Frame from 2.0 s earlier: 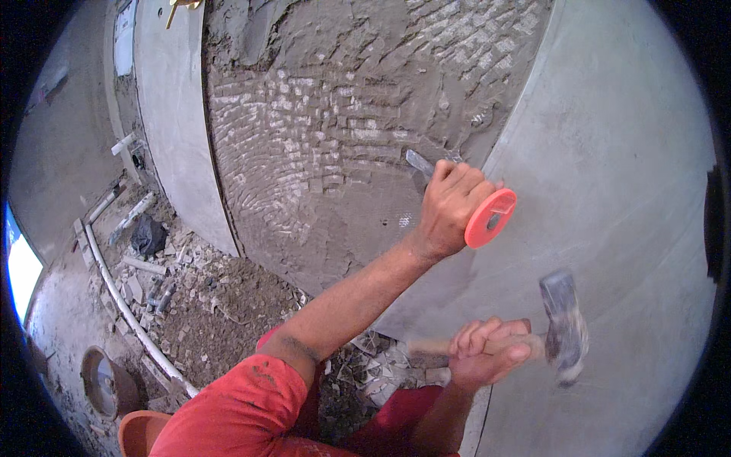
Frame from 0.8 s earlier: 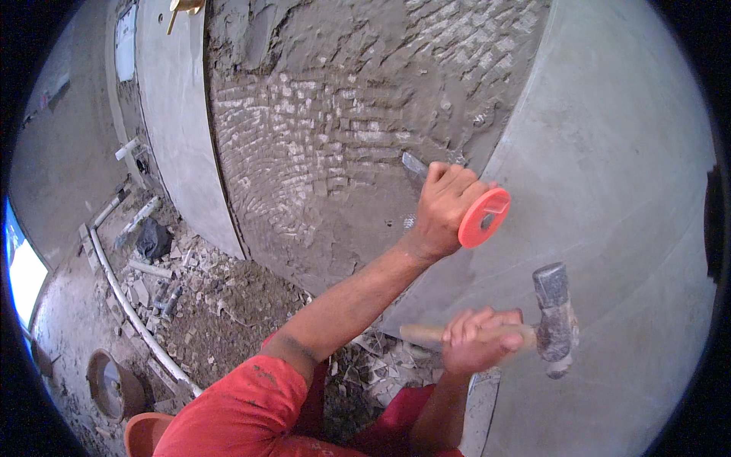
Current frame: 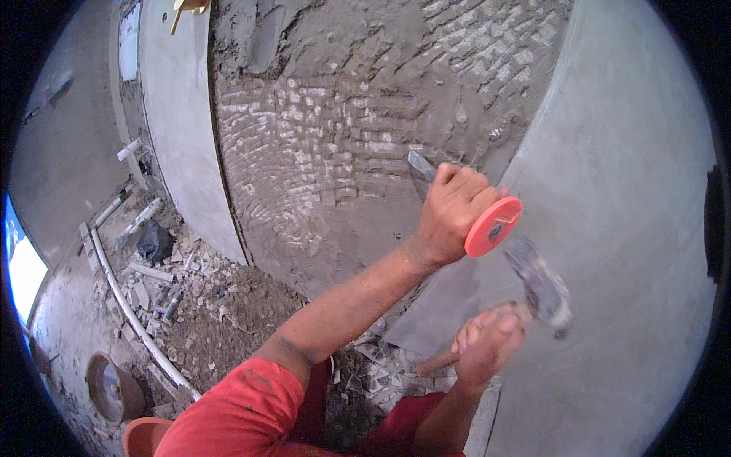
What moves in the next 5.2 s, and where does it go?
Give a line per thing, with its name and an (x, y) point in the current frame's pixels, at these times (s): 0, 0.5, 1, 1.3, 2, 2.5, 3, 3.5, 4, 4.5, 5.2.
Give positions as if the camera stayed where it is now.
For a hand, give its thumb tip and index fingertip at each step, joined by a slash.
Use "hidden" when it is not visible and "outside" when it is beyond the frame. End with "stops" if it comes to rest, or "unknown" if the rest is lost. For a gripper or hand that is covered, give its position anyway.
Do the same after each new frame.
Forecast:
steel chisel with orange hand guard: (464, 200) (468, 194) (468, 187) (469, 181) (463, 169) (445, 164) (441, 154) (434, 148) (390, 216) (422, 277) (431, 258)
ball-peen hammer with wooden handle: (514, 320) (519, 335) (531, 359) (526, 345) (518, 281) (528, 315) (509, 269) (506, 258) (481, 319) (494, 397) (465, 390)
left hand: (501, 208)/(497, 199) (503, 190)/(494, 190) (508, 190)/(496, 191) (510, 183)/(499, 182) (505, 172)/(496, 171) (482, 161)/(474, 156) (483, 160)/(475, 146) (480, 156)/(472, 135) (413, 220)/(405, 202) (456, 277)/(438, 280) (466, 256)/(448, 262)
right hand: (516, 322)/(490, 323) (499, 327)/(487, 326) (530, 355)/(502, 339) (511, 325)/(489, 322) (517, 286)/(491, 299) (526, 306)/(496, 312) (509, 275)/(485, 290) (511, 259)/(489, 270) (478, 315)/(460, 329) (499, 415)/(477, 392) (438, 366)/(440, 373)

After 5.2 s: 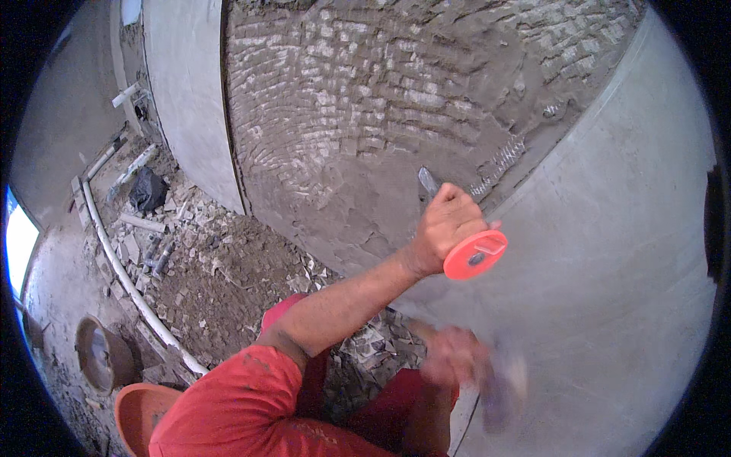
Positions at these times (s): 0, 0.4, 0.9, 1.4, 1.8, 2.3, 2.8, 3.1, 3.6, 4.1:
steel chisel with orange hand guard: (458, 226) (450, 224) (447, 216) (447, 212) (447, 213) (453, 213) (451, 208) (455, 210) (449, 205) (444, 204)
ball-peen hammer with wooden handle: (475, 369) (474, 368) (472, 321) (495, 346) (501, 342) (505, 363) (475, 311) (503, 359) (477, 307) (504, 331)
left hand: (494, 230)/(476, 234) (487, 226)/(468, 231) (487, 222)/(471, 226) (487, 218)/(471, 223) (486, 217)/(473, 219) (490, 219)/(480, 219) (485, 214)/(477, 213) (488, 214)/(478, 215) (486, 207)/(477, 207) (483, 206)/(475, 208)
right hand: (452, 342)/(448, 348) (464, 356)/(449, 348) (454, 335)/(447, 326) (477, 359)/(469, 342) (479, 351)/(473, 339) (486, 351)/(463, 345) (475, 327)/(461, 318) (502, 338)/(477, 323) (489, 311)/(464, 308) (510, 326)/(482, 330)

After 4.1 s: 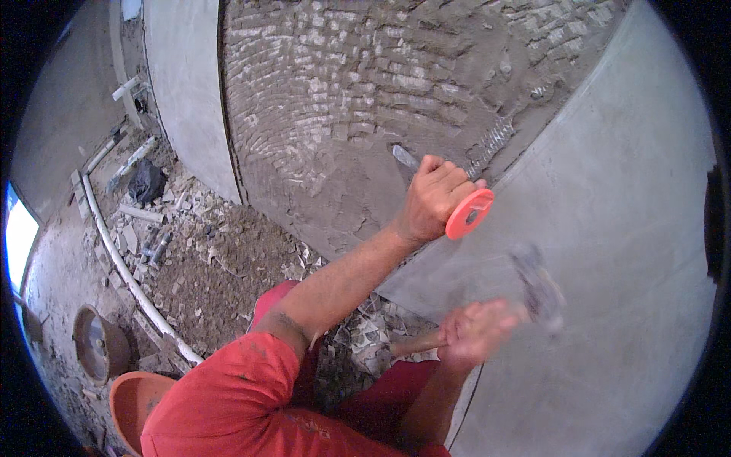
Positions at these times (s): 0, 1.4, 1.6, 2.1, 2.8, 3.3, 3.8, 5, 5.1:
steel chisel with orange hand guard: (441, 187) (442, 185) (439, 186) (446, 186) (438, 181) (435, 182) (437, 182) (351, 272) (335, 285)
ball-peen hammer with wooden handle: (500, 320) (471, 287) (507, 332) (488, 317) (474, 278) (504, 313) (484, 306) (358, 317) (343, 327)
left hand: (480, 190)/(471, 192) (480, 189)/(473, 187) (477, 189)/(468, 190) (480, 189)/(476, 186) (473, 189)/(471, 182) (469, 189)/(468, 181) (471, 185)/(470, 179) (351, 278)/(351, 268) (337, 295)/(339, 285)
right hand: (507, 315)/(478, 318) (467, 301)/(460, 299) (500, 324)/(480, 317) (499, 304)/(468, 294) (485, 275)/(465, 282) (513, 306)/(482, 304) (485, 280)/(461, 287) (349, 319)/(356, 324) (337, 333)/(345, 332)

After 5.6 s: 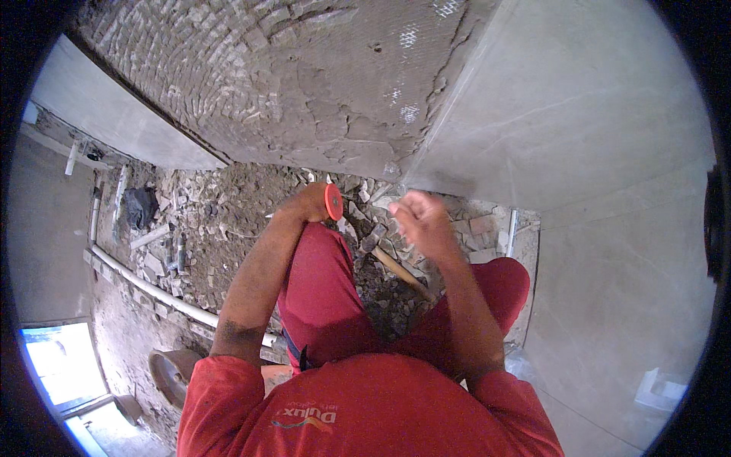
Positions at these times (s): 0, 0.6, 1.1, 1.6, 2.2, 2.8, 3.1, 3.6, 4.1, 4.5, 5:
steel chisel with orange hand guard: (320, 203) (321, 203) (332, 184) (245, 274) (260, 307) (237, 303) (237, 302) (237, 299) (232, 293) (219, 227) (385, 143)
ball-peen hammer with wooden handle: (392, 263) hidden hidden hidden hidden hidden hidden hidden hidden (377, 254) (384, 249)
left hand: (334, 214)/(331, 206) (339, 213)/(333, 206) (348, 193)/(343, 188) (259, 263)/(256, 265) (271, 297)/(269, 297) (242, 290)/(229, 286) (238, 286)/(233, 285) (243, 285)/(233, 284) (239, 291)/(228, 288) (226, 232)/(224, 224) (420, 166)/(419, 144)
right hand: (389, 215)/(397, 220) (289, 373)/(304, 339) (265, 455)/outside (143, 426)/outside (185, 277)/(182, 260) (376, 207)/(380, 197) (408, 251)/(414, 239) (412, 258)/(420, 244) (396, 266)/(407, 251) (372, 260)/(384, 252) (376, 253)/(385, 248)

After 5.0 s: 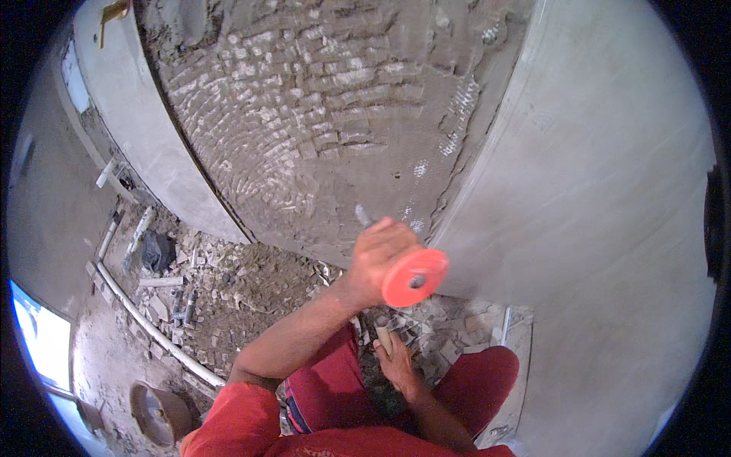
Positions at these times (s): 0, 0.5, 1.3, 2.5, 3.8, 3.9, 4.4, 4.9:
steel chisel with orange hand guard: (397, 254) (467, 200) (460, 186) (462, 182) (463, 174) (460, 169) (448, 171) (440, 174)
ball-peen hammer with wooden handle: (385, 339) (538, 341) (496, 308) (540, 346) (546, 325) (508, 272) (501, 274) (522, 287)
left hand: (421, 272)/(421, 256) (498, 217)/(490, 205) (504, 196)/(488, 198) (499, 188)/(500, 178) (506, 174)/(502, 169) (502, 174)/(500, 169) (492, 169)/(482, 174) (483, 173)/(477, 174)
right hand: (378, 342)/(386, 339) (510, 358)/(510, 341) (472, 338)/(476, 331) (535, 329)/(508, 319) (554, 324)/(528, 300) (509, 281)/(493, 278) (485, 279)/(478, 276) (525, 290)/(502, 289)

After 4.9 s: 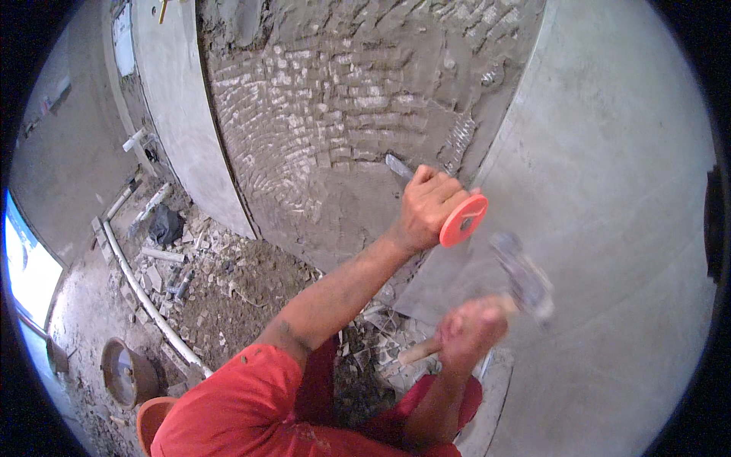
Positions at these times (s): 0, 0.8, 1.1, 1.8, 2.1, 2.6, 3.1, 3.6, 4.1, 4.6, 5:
steel chisel with orange hand guard: (435, 197) (428, 195) (429, 196) (411, 194) (388, 191) (459, 204) (468, 186) (464, 184) (456, 180) (445, 183) (444, 180)
ball-peen hammer with wooden handle: (496, 311) (469, 295) (476, 326) (488, 341) (435, 292) (520, 402) (542, 388) (529, 351) (497, 285) (496, 290) (496, 284)
left hand: (474, 201)/(468, 200) (467, 191)/(454, 196) (466, 195)/(454, 201) (447, 193)/(437, 198) (426, 194)/(416, 197) (498, 214)/(488, 212) (507, 195)/(500, 184) (502, 193)/(500, 183) (496, 188)/(493, 183) (486, 182)/(474, 186) (486, 175)/(472, 181)
right hand: (498, 314)/(477, 311) (456, 295)/(451, 297) (467, 297)/(450, 300) (471, 326)/(454, 326) (421, 289)/(418, 304) (514, 426)/(500, 380) (536, 379)/(515, 350) (534, 343)/(508, 320) (470, 302)/(481, 292) (493, 293)/(481, 295) (481, 282)/(481, 288)

